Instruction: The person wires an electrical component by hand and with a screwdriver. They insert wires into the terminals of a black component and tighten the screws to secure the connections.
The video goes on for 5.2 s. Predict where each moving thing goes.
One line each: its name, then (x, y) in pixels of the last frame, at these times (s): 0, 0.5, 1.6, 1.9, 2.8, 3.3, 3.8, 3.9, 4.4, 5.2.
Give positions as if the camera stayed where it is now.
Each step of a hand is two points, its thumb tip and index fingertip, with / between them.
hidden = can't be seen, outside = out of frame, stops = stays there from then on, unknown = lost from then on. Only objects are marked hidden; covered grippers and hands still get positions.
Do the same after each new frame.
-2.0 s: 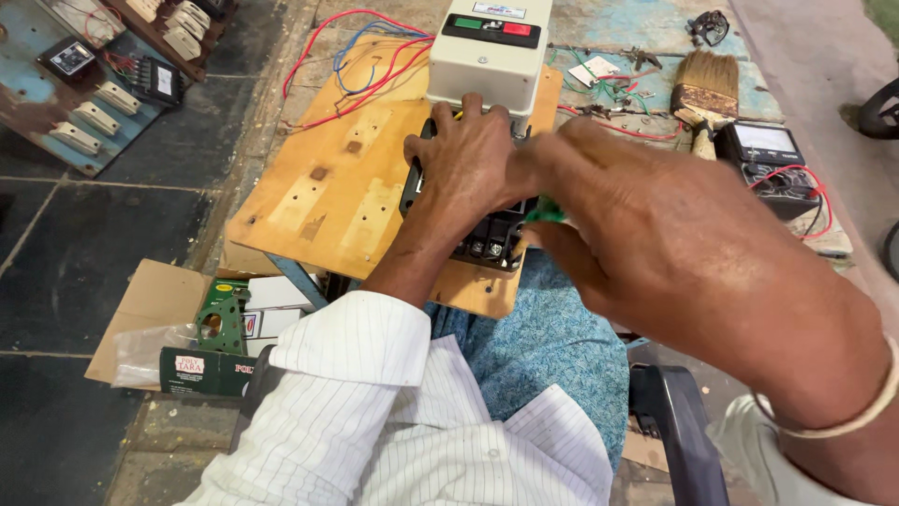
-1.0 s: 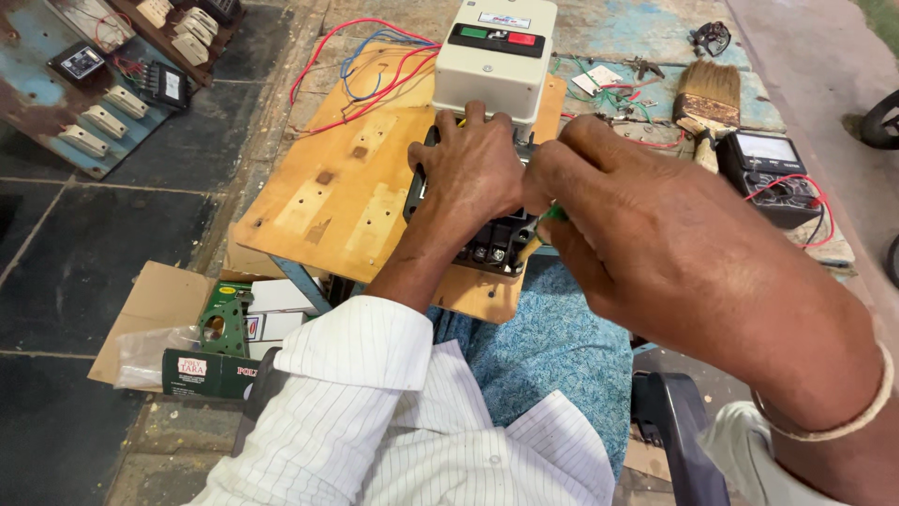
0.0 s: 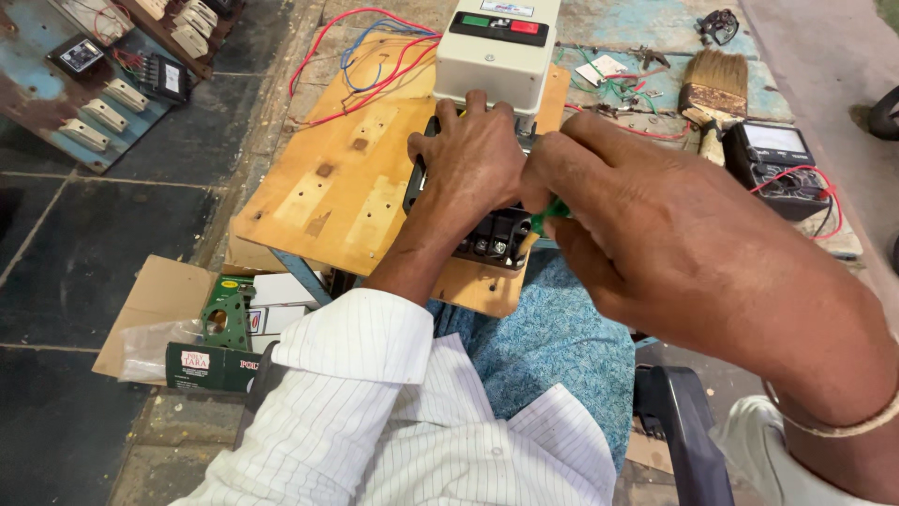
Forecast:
green-handled screwdriver with yellow shaft: (551, 212) (559, 206) (550, 215) (548, 214) (558, 213) (552, 203) (556, 194) (554, 195) (566, 205) (558, 195)
left hand: (551, 178)/(500, 129) (564, 187)/(497, 129) (567, 170)/(497, 127) (556, 181)/(498, 125) (552, 189)/(497, 118) (554, 182)/(501, 120) (551, 181)/(496, 122) (550, 167)/(496, 120) (546, 181)/(492, 125) (539, 183)/(499, 118)
right hand: (537, 218)/(555, 173) (552, 189)/(592, 155) (543, 213)/(555, 170) (540, 210)/(567, 177) (551, 201)/(584, 165) (531, 218)/(560, 153) (532, 191)/(560, 135) (531, 211)/(548, 156) (546, 173)/(621, 149) (553, 210)/(576, 158)

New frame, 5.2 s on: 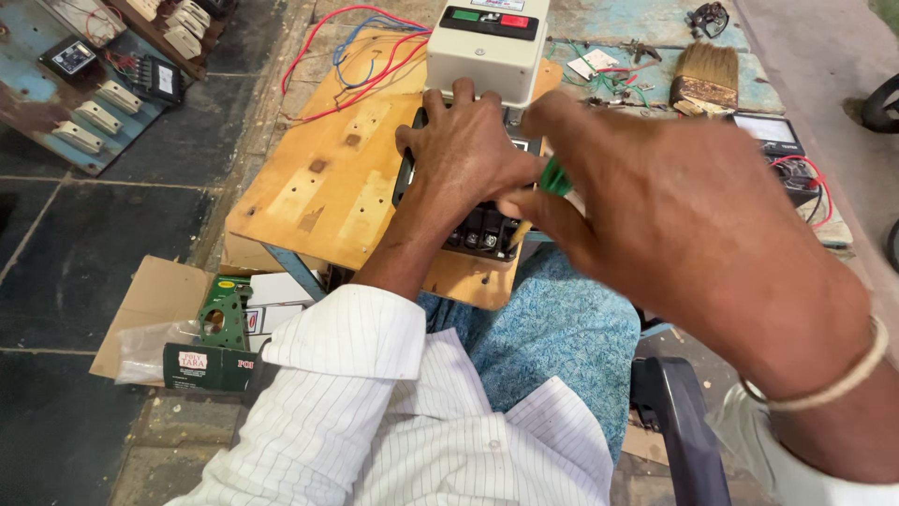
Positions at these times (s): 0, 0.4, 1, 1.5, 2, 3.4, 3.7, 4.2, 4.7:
green-handled screwdriver with yellow shaft: (551, 183) (547, 194) (545, 178) (616, 150) (551, 250) (521, 262) stops
black electrical component with screw terminals: (468, 184) (465, 183) (464, 183) (465, 185) (464, 186) (448, 188) (438, 205) (432, 212) (430, 210)
left hand: (534, 176)/(494, 111) (549, 171)/(488, 112) (539, 162)/(488, 114) (534, 179)/(482, 128) (535, 181)/(484, 119) (523, 192)/(457, 105) (490, 152)/(423, 132) (455, 180)/(409, 136) (449, 165)/(408, 135)
right hand: (545, 197)/(568, 145) (544, 179)/(576, 142) (528, 202)/(546, 136) (631, 125)/(653, 67) (530, 268)/(528, 248) (489, 278)/(501, 250) (483, 281)/(493, 250) (481, 281)/(493, 260) (480, 282)/(497, 262)

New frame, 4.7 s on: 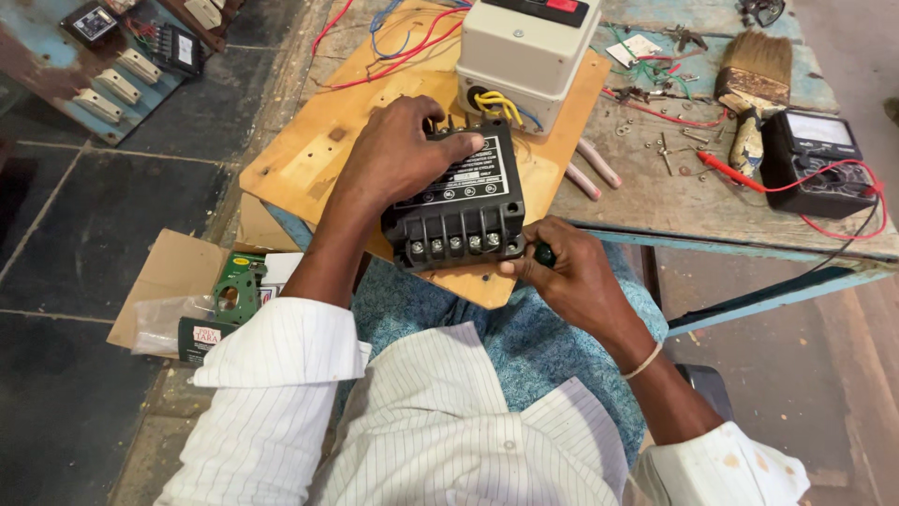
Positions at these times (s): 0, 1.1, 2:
green-handled screwdriver with yellow shaft: (542, 254) (623, 249) (637, 143)
left hand: (478, 145)/(434, 111) (490, 259)/(485, 190) (491, 258)/(477, 187)
right hand: (502, 271)/(521, 251) (609, 172)/(602, 188) outside/(707, 50)

